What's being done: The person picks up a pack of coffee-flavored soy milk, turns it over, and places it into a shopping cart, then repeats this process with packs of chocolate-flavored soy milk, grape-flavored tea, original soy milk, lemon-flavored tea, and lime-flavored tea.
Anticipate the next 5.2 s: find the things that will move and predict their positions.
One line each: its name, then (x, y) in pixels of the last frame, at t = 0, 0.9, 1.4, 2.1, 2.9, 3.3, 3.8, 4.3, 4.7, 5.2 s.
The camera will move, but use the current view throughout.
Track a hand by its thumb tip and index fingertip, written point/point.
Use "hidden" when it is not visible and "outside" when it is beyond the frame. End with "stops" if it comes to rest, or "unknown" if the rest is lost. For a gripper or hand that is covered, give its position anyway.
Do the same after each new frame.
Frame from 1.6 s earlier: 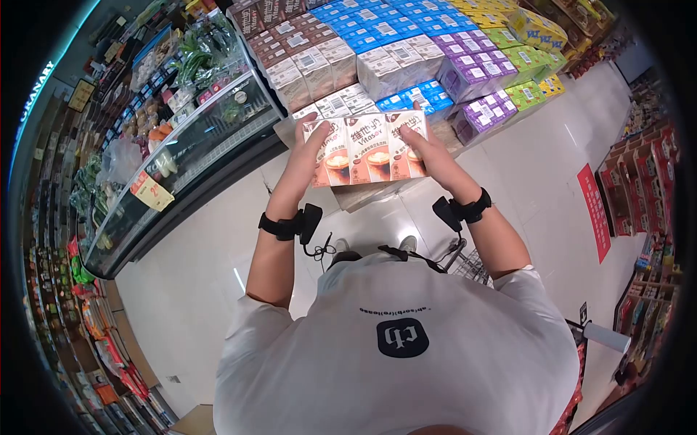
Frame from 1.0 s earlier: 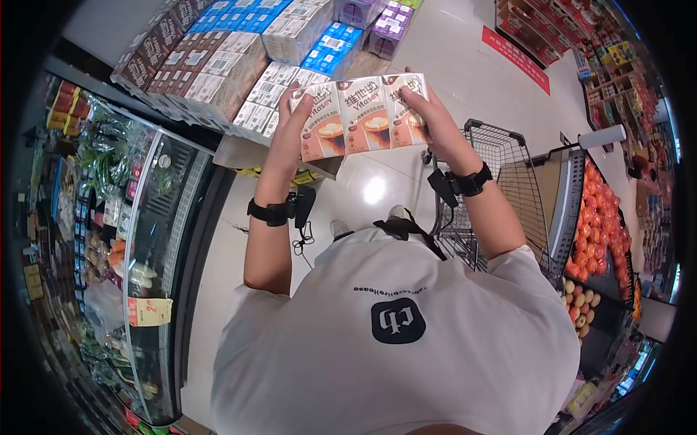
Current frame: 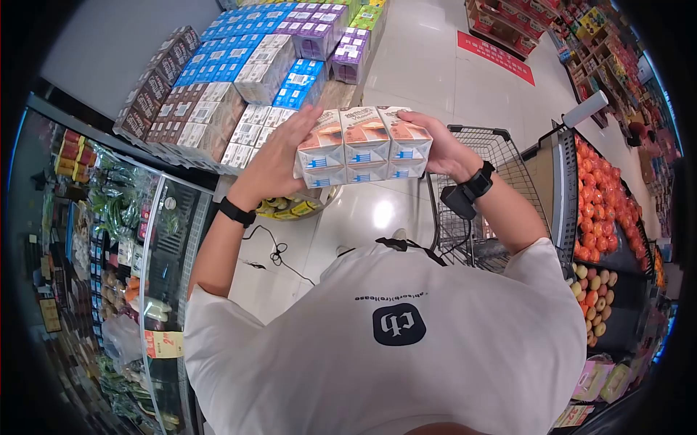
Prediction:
white and tan Vitasoy soy milk pack: (364, 145) (364, 91) (370, 77) (384, 124) (372, 120) (372, 117) (383, 87) (425, 113) (482, 152) (509, 205)
left hand: (317, 166)/(322, 114) (338, 138)/(279, 89) (303, 68)/(277, 50) (345, 142)/(352, 153) (352, 149)/(316, 103) (353, 153)/(308, 80) (363, 128)/(311, 28) (406, 131)/(379, 66) (470, 150)/(460, 118) (502, 194)/(506, 177)
right hand: (400, 113)/(380, 122) (400, 125)/(412, 44) (413, 59)/(400, 38) (417, 88)/(398, 91) (402, 138)/(416, 70) (395, 148)/(421, 77) (388, 131)/(449, 79) (428, 149)/(474, 115) (486, 174)/(504, 162) (504, 219)/(513, 221)

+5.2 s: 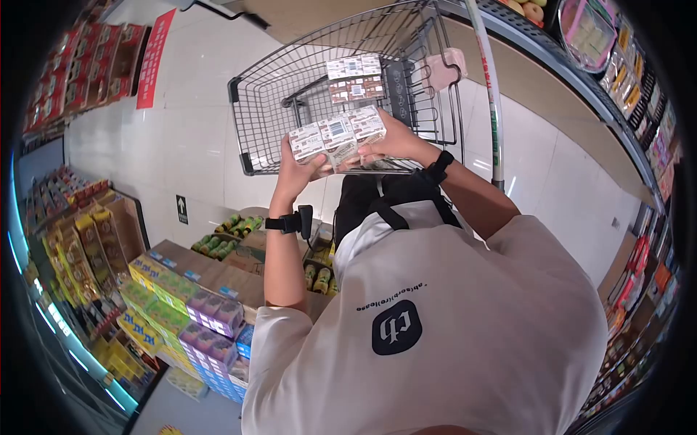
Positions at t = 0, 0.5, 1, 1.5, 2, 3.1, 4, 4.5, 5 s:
white and tan Vitasoy soy milk pack: (338, 138) (353, 119) stops
metal wire shopping cart: (348, 96) (348, 96) (348, 96) (348, 96) (338, 91) (305, 139) (251, 137) (217, 183) (183, 174)
left hand: (323, 157)/(295, 137) (341, 121)/(328, 105) (337, 125)/(327, 106) (322, 125)/(321, 117) (293, 186)/(290, 176) (429, 285)/(432, 284) (383, 295)/(385, 289) (384, 289)/(385, 284) (373, 274)/(374, 269)
right hand: (361, 152)/(362, 117) (366, 130)/(375, 119) (369, 122)/(386, 99) (360, 129)/(366, 121) (366, 181)/(364, 163) (345, 163)/(341, 161) (294, 161)/(293, 159) (254, 181)/(246, 174) (224, 169)/(221, 165)

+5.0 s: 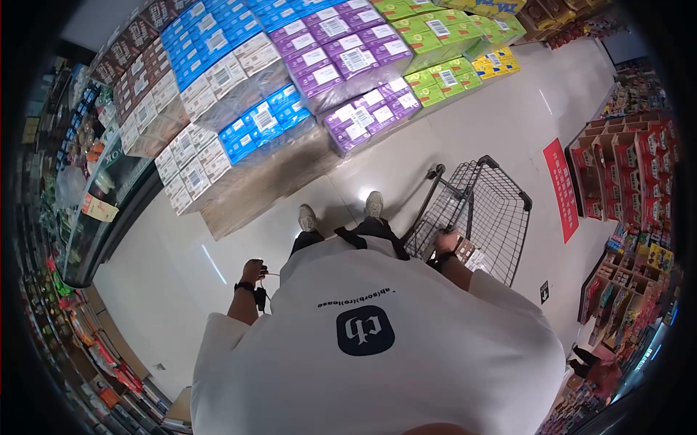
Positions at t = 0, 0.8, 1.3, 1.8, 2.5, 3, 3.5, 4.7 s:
purple grape tea pack: (371, 115) (371, 115) (371, 115) (361, 120) (350, 144) (347, 143) (339, 151) (349, 164)
metal wire shopping cart: (479, 223) (500, 214) (506, 224) stops
left hand: (261, 260)/(264, 261) (298, 269)/(298, 267) (305, 247)/(304, 242) (356, 159)/(321, 123) (339, 178)/(307, 146) (340, 179)/(312, 147) (303, 179)/(307, 160) (338, 227)/(260, 156)
right hand: (441, 231)/(446, 229) (459, 217)/(460, 215) (462, 181)/(472, 164) (403, 124)/(390, 90) (395, 149)/(380, 102) (383, 157)/(376, 115) (394, 140)/(379, 112) (396, 197)/(400, 117)

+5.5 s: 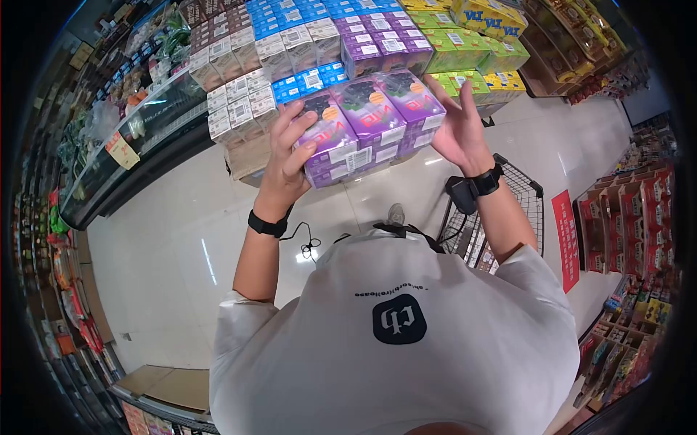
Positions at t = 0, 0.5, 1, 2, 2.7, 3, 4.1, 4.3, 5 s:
purple grape tea pack: (368, 125) (381, 118) (397, 121) (440, 109) (515, 191) (514, 213) (463, 242) (462, 240) (463, 249)
metal wire shopping cart: (498, 212) (498, 212) (498, 212) (498, 212) (498, 212) (498, 212) (498, 212) (498, 212) (551, 233)
left hand: (336, 157)/(315, 138) (306, 115)/(309, 108) (362, 114)/(345, 87) (403, 76)/(412, 82) (532, 177)/(533, 161) (525, 203)/(533, 193) (475, 228)/(483, 235) (474, 228)/(481, 225) (452, 167)/(450, 164)
right hand: (453, 95)/(417, 74) (430, 114)/(411, 108) (455, 133)/(455, 78) (491, 133)/(496, 93) (533, 209)/(541, 204) (521, 231)/(530, 232) (466, 258)/(472, 260) (464, 260)/(467, 262) (481, 227)/(476, 229)

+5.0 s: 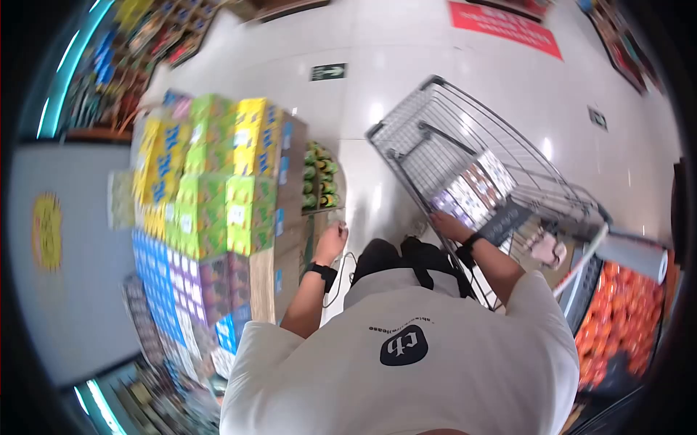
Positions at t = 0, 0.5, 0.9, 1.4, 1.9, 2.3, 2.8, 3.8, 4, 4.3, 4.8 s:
white and tan Vitasoy soy milk pack: (199, 339) (199, 339) (199, 339) (199, 339) (193, 338) (196, 347) (202, 363) (208, 397) (233, 396) (236, 409) (248, 401)
metal wire shopping cart: (479, 185) (460, 186) (444, 161) stops
left hand: (346, 232)/(344, 227) (367, 359)/(369, 361) (369, 362)/(373, 363) (243, 374)/(232, 372) (208, 348)/(181, 349) (211, 357)/(187, 360) (217, 373)/(192, 374) (230, 408)/(211, 404) (247, 410)/(228, 404) (252, 425)/(229, 414) (257, 416)/(231, 404)
right hand: (432, 216)/(433, 217) (426, 222)/(434, 205) (305, 285)/(296, 282) (186, 340)/(178, 338) (194, 317)/(175, 327) (189, 323)/(179, 330) (203, 342)/(183, 346) (222, 399)/(177, 376) (245, 396)/(203, 372) (251, 411)/(208, 385) (265, 409)/(228, 372)

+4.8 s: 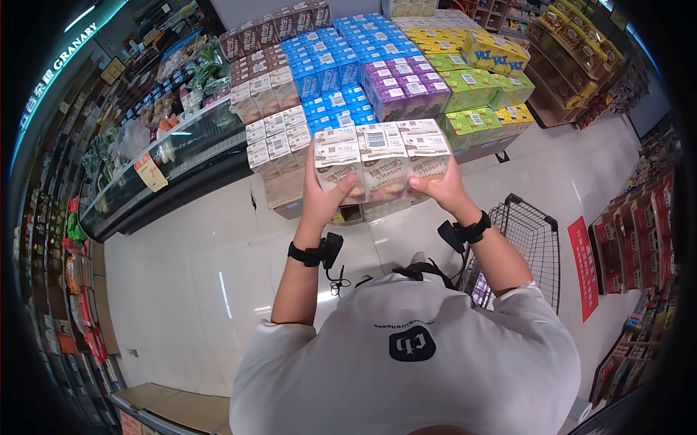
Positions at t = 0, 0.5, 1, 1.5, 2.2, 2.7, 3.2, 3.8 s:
white and tan Vitasoy soy milk pack: (381, 159) (422, 145) (432, 141) (451, 140) (467, 140) (504, 136) (511, 133) (499, 113)
left hand: (354, 176)/(322, 138) (378, 136)/(357, 110) (398, 128)/(390, 121) (426, 130)/(413, 118) (450, 133)/(434, 117) (495, 152)/(465, 96) (494, 144)/(501, 107) (450, 89)/(451, 87)
right hand: (414, 180)/(429, 130) (458, 157)/(460, 122) (474, 136)/(456, 140) (490, 137)/(475, 135) (509, 141)/(494, 134) (537, 159)/(543, 124) (543, 165)/(557, 109) (534, 145)/(550, 110)

